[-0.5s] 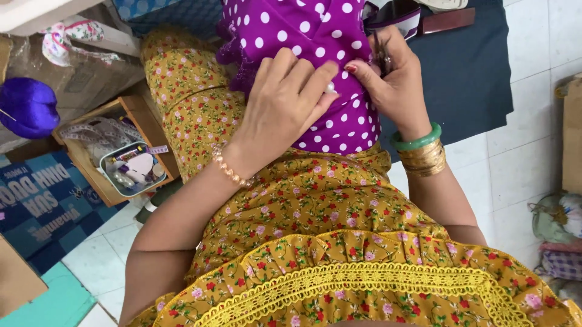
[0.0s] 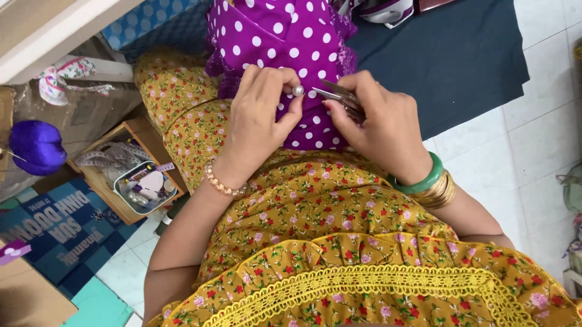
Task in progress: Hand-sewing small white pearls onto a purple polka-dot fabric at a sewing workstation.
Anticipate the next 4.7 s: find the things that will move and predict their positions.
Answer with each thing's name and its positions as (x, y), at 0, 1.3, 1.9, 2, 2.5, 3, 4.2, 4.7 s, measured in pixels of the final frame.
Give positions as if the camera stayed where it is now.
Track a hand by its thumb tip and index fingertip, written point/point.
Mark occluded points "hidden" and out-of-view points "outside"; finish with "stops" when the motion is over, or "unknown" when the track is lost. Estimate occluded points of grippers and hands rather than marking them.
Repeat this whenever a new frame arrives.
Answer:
purple polka-dot garment: (284, 56) (267, 67) (270, 61) (272, 62) (276, 65) (290, 78) (305, 87) (288, 61)
metal thread snips: (342, 98) (316, 87) (336, 83) (338, 83) (346, 93) (338, 78) outside (354, 70)
small white pearl: (298, 90) (271, 101) (292, 111) (294, 115) (294, 119) (295, 111) (295, 111) (295, 70)
left hand: (299, 93)/(296, 87) (287, 99)/(277, 103) (304, 107)/(297, 109) (305, 110)/(296, 112) (307, 117)/(296, 120) (288, 85)/(267, 60) (245, 25)/outside (306, 76)/(298, 57)
right hand: (329, 103)/(344, 90) (304, 95)/(308, 97) (326, 86)/(328, 90) (331, 87)/(332, 91) (335, 95)/(338, 99) (300, 103)/(324, 54) outside (315, 76)/(342, 73)

